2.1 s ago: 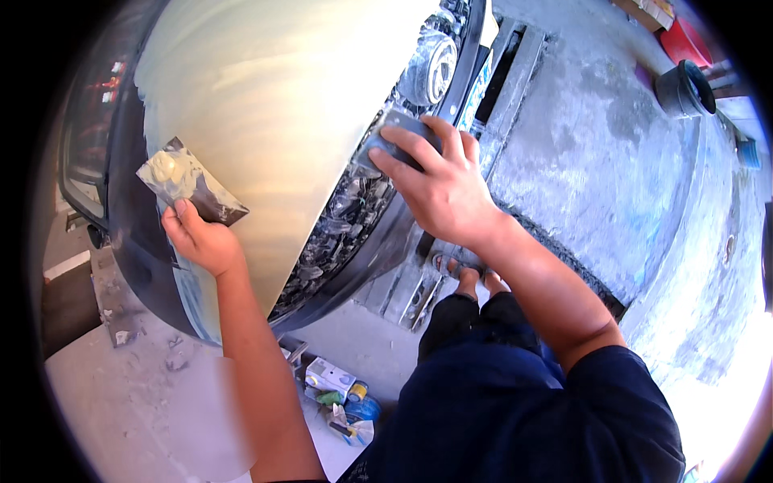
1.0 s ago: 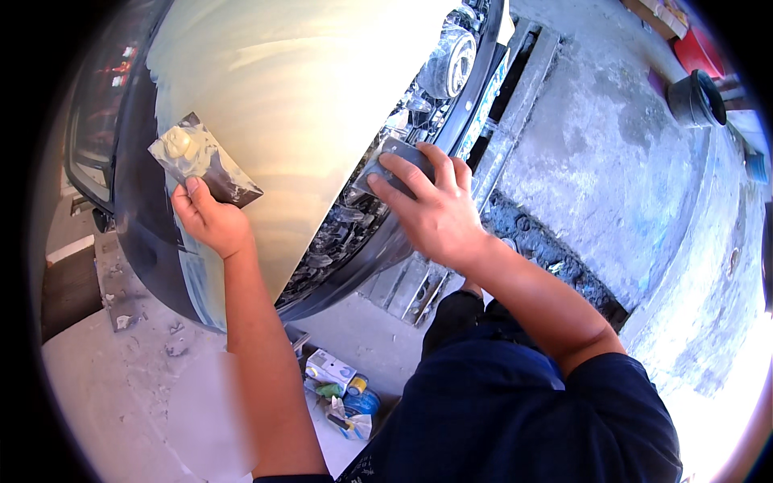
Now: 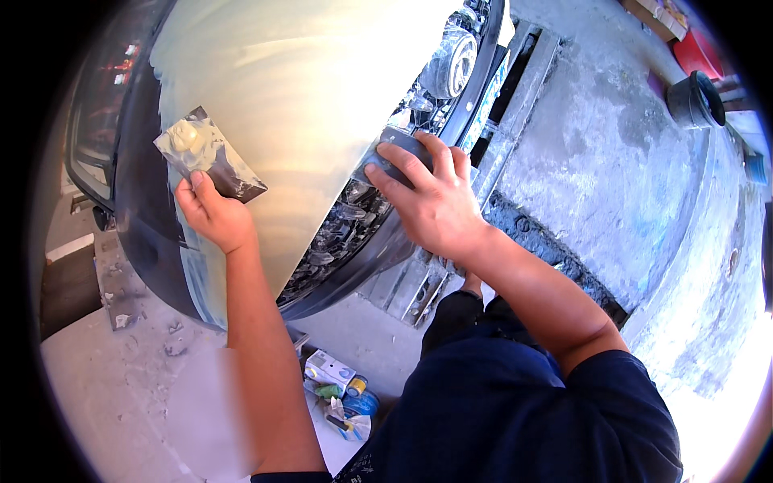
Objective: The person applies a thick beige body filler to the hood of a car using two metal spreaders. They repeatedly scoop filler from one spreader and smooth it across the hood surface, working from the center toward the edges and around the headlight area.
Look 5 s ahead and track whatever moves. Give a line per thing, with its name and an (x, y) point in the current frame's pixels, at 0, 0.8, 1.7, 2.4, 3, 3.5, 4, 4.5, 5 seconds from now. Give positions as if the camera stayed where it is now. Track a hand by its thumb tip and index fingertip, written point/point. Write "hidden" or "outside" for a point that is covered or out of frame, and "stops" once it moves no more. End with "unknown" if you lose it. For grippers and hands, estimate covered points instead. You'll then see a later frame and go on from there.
metal spreader with a blob of beige filler: (209, 157) (211, 156) (215, 147) (219, 143) (219, 145) (222, 148) (241, 224) (209, 198) (209, 195)
thin metal spreader blade: (395, 159) (409, 141) (381, 193) (360, 222) (345, 246) (351, 254) (358, 247) (338, 242) (331, 250)
left hand: (194, 175)/(202, 169) (195, 173)/(202, 168) (197, 169)/(204, 161) (198, 165)/(209, 156) (199, 165)/(208, 155) (200, 173)/(212, 162) (218, 239)/(227, 224) (191, 215)/(200, 199) (192, 213)/(201, 198)
right hand: (409, 201)/(377, 171) (422, 184)/(388, 152) (392, 229)/(358, 205) (373, 251)/(337, 232) (355, 275)/(324, 257) (359, 283)/(335, 261) (360, 277)/(347, 246) (336, 276)/(318, 243) (331, 280)/(313, 251)

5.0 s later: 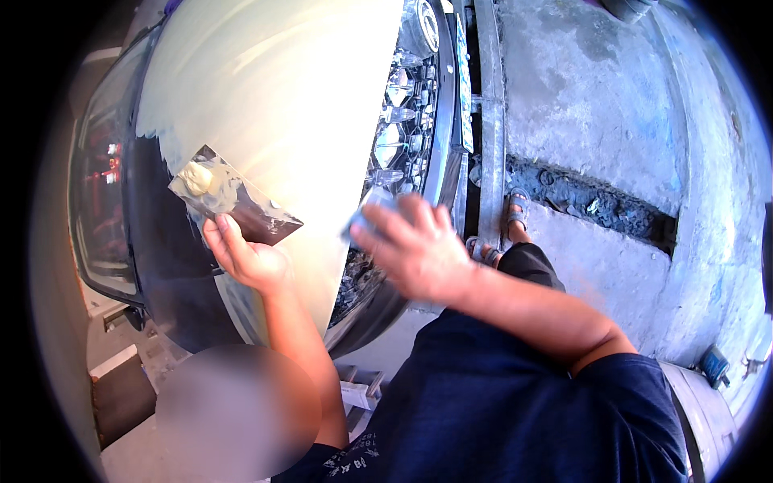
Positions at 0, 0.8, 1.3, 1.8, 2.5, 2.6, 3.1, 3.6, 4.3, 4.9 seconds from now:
metal spreader with a blob of beige filler: (232, 199) (230, 202) (227, 204) (226, 210) (227, 217) (228, 216) (229, 222) stops
thin metal spreader blade: (379, 217) (399, 138) (398, 127) (404, 98) (403, 144) (423, 71) (399, 124) (406, 106) (422, 25) (423, 1)
left hand: (217, 222)/(224, 206) (214, 222)/(223, 209) (214, 222)/(217, 203) (213, 227)/(214, 206) (214, 234)/(212, 214) (216, 232)/(214, 214) (218, 236)/(216, 219) (220, 239)/(215, 227) (218, 241)/(216, 229) unknown
right hand: (390, 253)/(361, 223) (398, 187)/(385, 152) (400, 175)/(389, 142) (407, 144)/(392, 114) (420, 184)/(394, 150) (430, 113)/(409, 79) (416, 155)/(388, 120) (419, 129)/(389, 100) (432, 53)/(409, 33) (431, 18)/(415, 2)

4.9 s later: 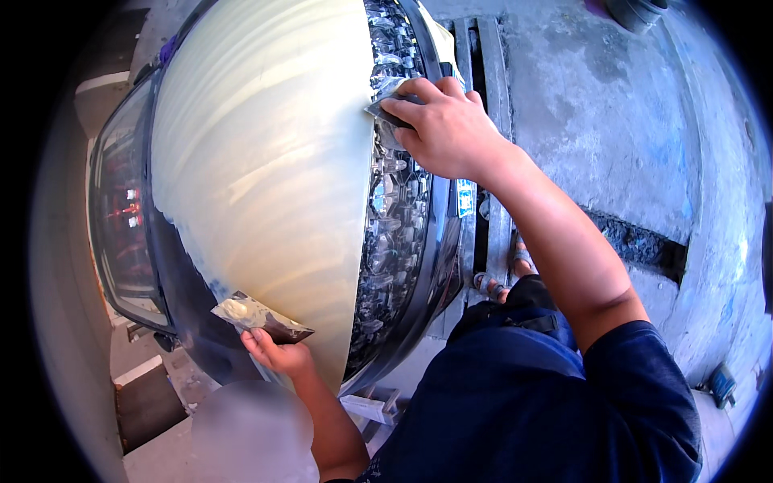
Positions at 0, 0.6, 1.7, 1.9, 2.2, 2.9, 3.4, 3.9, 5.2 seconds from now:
metal spreader with a blob of beige filler: (260, 316) (261, 314) (371, 349) (333, 375) (316, 402) (324, 415) (423, 389) (367, 307) (253, 93)
thin metal spreader blade: (397, 106) (398, 164) (342, 288) (306, 332) (292, 365) (307, 375) (373, 333) (447, 265) (399, 123)
right hand: (406, 132)/(391, 106) (406, 198)/(387, 169) (357, 231)/(341, 226) (362, 164)/(375, 139) (349, 237)/(364, 207) (356, 377)/(358, 374) (402, 377)/(358, 343) (477, 304)/(433, 255) (423, 145)/(386, 130)

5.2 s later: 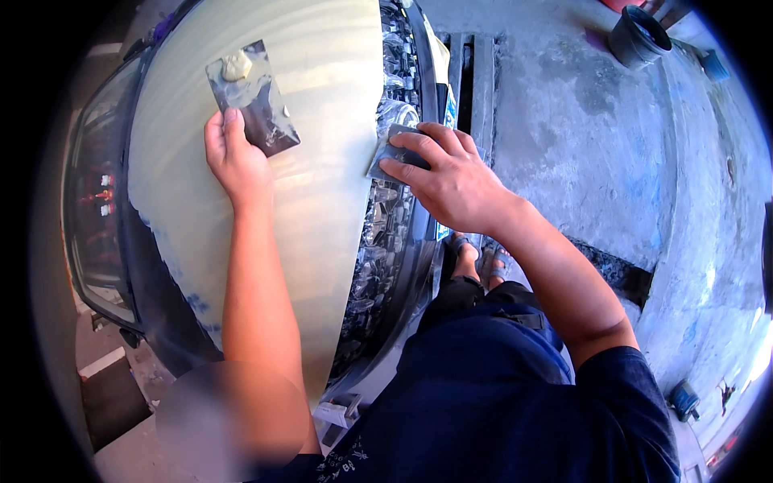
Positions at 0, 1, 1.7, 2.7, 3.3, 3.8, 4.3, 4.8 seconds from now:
metal spreader with a blob of beige filler: (251, 99) (257, 92) (258, 93) (255, 91) (300, 110) (258, 109) (256, 103) (259, 101)
thin metal spreader blade: (402, 156) (404, 146) (405, 134) (397, 170) (404, 146) (405, 117) (397, 192) (396, 177)
left hand: (228, 113)/(237, 107) (233, 101)/(238, 97) (234, 102)/(241, 99) (230, 103)/(239, 101) (266, 117)/(275, 111) (236, 121)/(244, 114) stops
right hand: (423, 182)/(389, 163) (429, 168)/(391, 154) (427, 155)/(391, 140) (415, 207)/(388, 178) (402, 190)/(387, 135) (407, 144)/(392, 112) (408, 220)/(381, 189) (403, 211)/(378, 180)

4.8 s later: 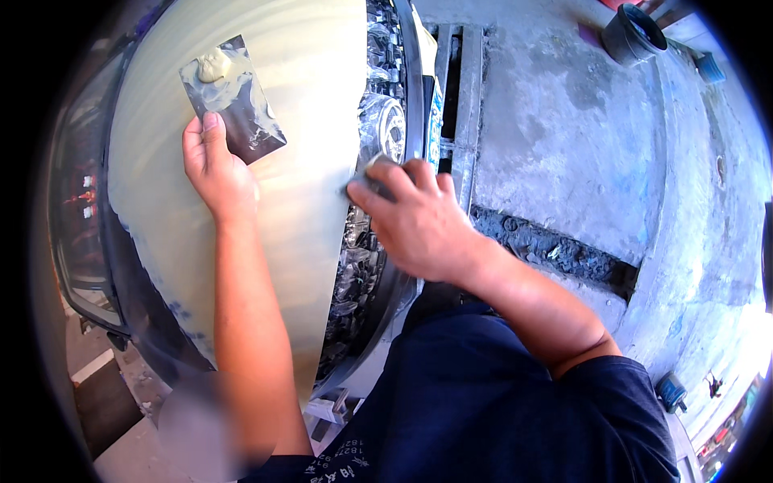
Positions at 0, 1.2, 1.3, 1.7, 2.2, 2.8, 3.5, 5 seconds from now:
thin metal spreader blade: (378, 179) (388, 147) (380, 182) (385, 110) (383, 98) (385, 102) (389, 81) (371, 117)
right hand: (387, 215)/(359, 183) (393, 183)/(382, 146) (390, 207)/(376, 171) (390, 145)/(378, 110) (389, 130)/(376, 95) (391, 132)/(376, 101) (395, 102)/(379, 76) (387, 135)/(368, 107)

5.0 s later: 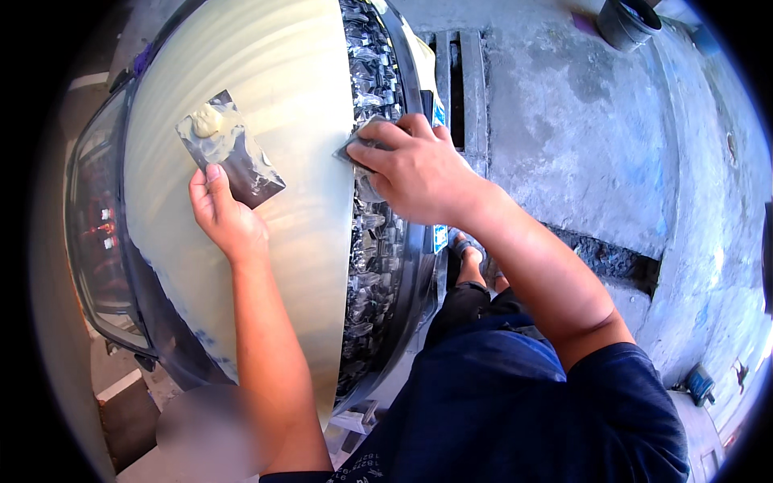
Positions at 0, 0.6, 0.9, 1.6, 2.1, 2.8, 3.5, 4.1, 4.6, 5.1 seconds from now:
metal spreader with a blob of beige filler: (231, 151) (230, 151) (230, 148) (229, 146) (230, 146) (258, 191) (262, 261) (331, 292) (335, 330) (311, 350)
thin metal spreader blade: (365, 147) (380, 114) (376, 129) (387, 151) (371, 136) (345, 239) (380, 105) (371, 204) (308, 277) (291, 299)
left hand: (211, 168)/(215, 158) (209, 168)/(214, 160) (208, 166)/(213, 157) (210, 167)/(215, 157) (210, 166)/(215, 156) (232, 216)/(241, 198) (247, 277)/(252, 259) (307, 301)/(314, 277) (311, 346)/(329, 310) (290, 361)/(299, 328)
right hand: (382, 164)/(360, 138) (385, 140)/(375, 110) (379, 159)/(369, 127) (389, 179)/(379, 147) (377, 169)/(366, 138) (363, 282)/(334, 226) (385, 134)/(380, 100) (391, 234)/(367, 197) (373, 93)/(375, 116) (349, 142)/(359, 167)

